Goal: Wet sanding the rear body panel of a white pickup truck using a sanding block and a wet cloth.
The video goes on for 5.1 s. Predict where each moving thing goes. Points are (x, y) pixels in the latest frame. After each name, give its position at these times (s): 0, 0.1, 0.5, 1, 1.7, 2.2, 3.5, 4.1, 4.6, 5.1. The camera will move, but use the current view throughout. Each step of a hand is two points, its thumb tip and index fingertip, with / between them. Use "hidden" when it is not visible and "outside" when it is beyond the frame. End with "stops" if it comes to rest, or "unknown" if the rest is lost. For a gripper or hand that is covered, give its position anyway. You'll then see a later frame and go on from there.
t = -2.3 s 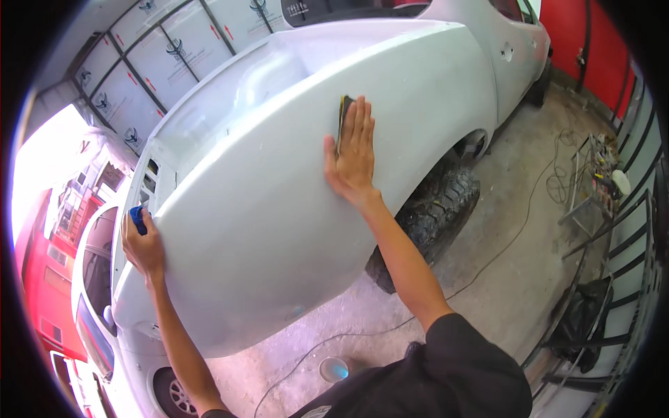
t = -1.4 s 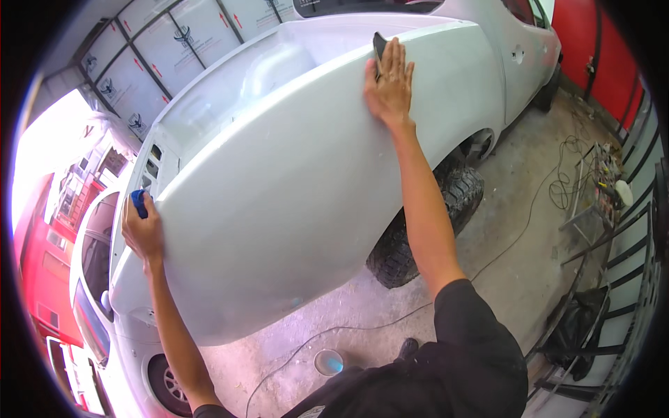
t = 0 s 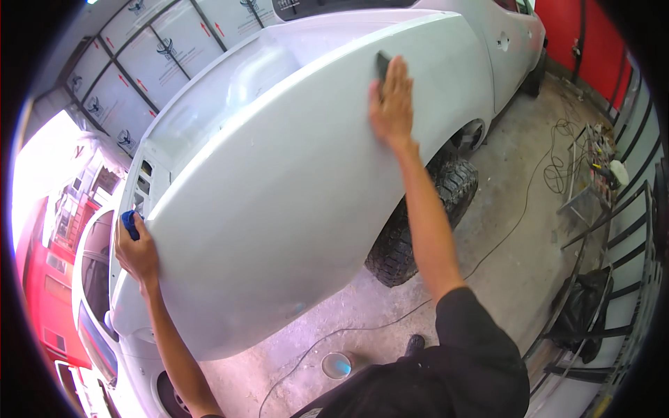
dark sanding block: (385, 73) (397, 64) (378, 66) (277, 124) (279, 133) (338, 86) (368, 154) (420, 116) (385, 180) (395, 177)
blue cloth: (131, 224) (131, 220) (132, 219) (134, 224) (144, 217) (137, 221) (127, 228) (132, 223) (125, 224) (122, 226)
left hand: (133, 213)/(131, 216) (134, 213)/(132, 216) (135, 212)/(132, 214) (137, 218)/(131, 217) (150, 211)/(144, 214) (139, 214)/(133, 214) (130, 220)/(127, 223) (133, 215)/(129, 215) (127, 219)/(124, 217) (122, 218)/(119, 217)
right hand: (371, 84)/(398, 59) (380, 71)/(410, 55) (353, 74)/(387, 58) (265, 143)/(285, 101) (271, 150)/(286, 108) (334, 94)/(354, 59) (354, 163)/(384, 139) (399, 130)/(426, 115) (372, 186)/(400, 169) (383, 183)/(410, 168)

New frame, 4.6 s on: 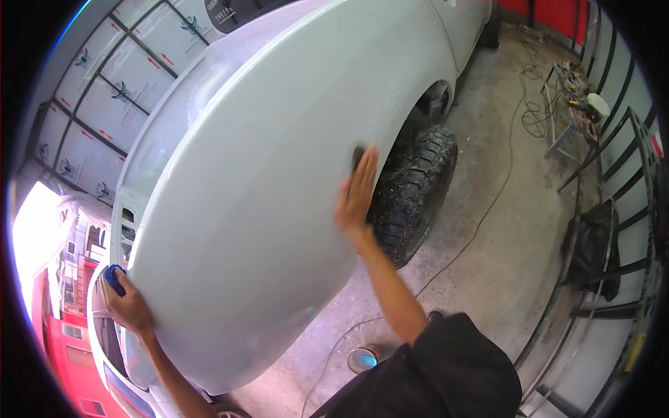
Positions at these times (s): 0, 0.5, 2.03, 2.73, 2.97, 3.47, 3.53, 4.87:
dark sanding block: (358, 167) (367, 161) (337, 150) (307, 161) (316, 140) (277, 176) (311, 114) (301, 186)
right hand: (345, 177)/(370, 151) (356, 171)/(381, 148) (326, 161)/(357, 130) (307, 157)/(330, 120) (304, 157)/(331, 121) (275, 177)/(296, 134) (291, 144)/(314, 103) (299, 169)/(323, 132)

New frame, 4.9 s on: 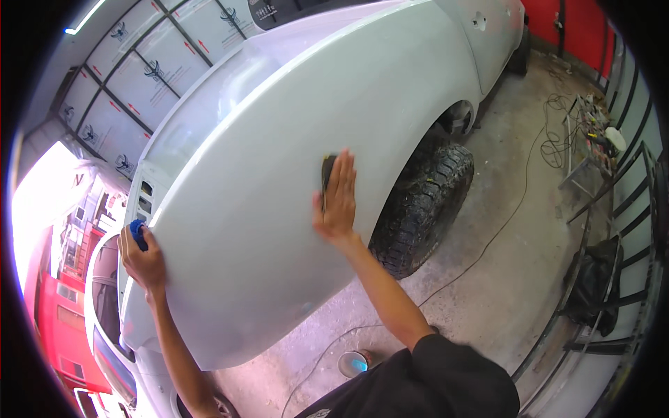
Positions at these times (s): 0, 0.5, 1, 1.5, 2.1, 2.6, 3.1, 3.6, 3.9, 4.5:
dark sanding block: (329, 179) (363, 137) (404, 125) (366, 205) (421, 138) (391, 150) (335, 188) (351, 110) (319, 152) (327, 118)
right hand: (330, 163)/(356, 133) (357, 146)/(383, 120) (385, 143)/(409, 124) (367, 191)/(391, 169) (401, 154)/(420, 139) (371, 164)/(397, 141) (332, 183)/(357, 154) (339, 125)/(366, 96) (317, 152)/(344, 118) (311, 130)/(344, 99)

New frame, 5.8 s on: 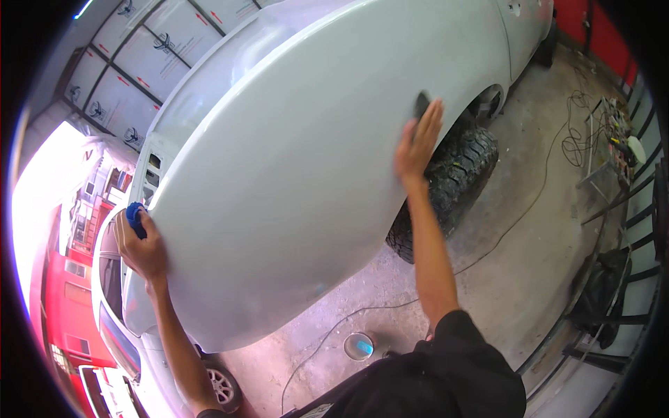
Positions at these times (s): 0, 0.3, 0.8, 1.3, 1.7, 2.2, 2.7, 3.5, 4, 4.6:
dark sanding block: (420, 111) (392, 172) (399, 245) (430, 279) (469, 308) (464, 334) (471, 336) (474, 343) (462, 347) (471, 316)
blue cloth: (136, 219) (126, 226) (174, 215) (300, 51) (382, 27) (303, 181) (306, 152) (375, 216) (366, 138) (318, 253)
left hand: (136, 214)/(133, 214) (126, 217)/(125, 218) (179, 218)/(173, 199) (323, 65)/(326, 42) (395, 51)/(403, 34) (317, 208)/(331, 183) (326, 169)/(339, 142) (371, 234)/(384, 217) (379, 153)/(393, 132) (321, 267)/(328, 254)
right hand: (400, 136)/(426, 114) (386, 171)/(414, 148) (394, 250)/(401, 234) (429, 277)/(431, 284) (465, 303)/(464, 311) (471, 326)/(464, 331) (477, 327)/(470, 331) (478, 337)/(472, 339) (470, 339)/(462, 342) (477, 310)/(473, 311)

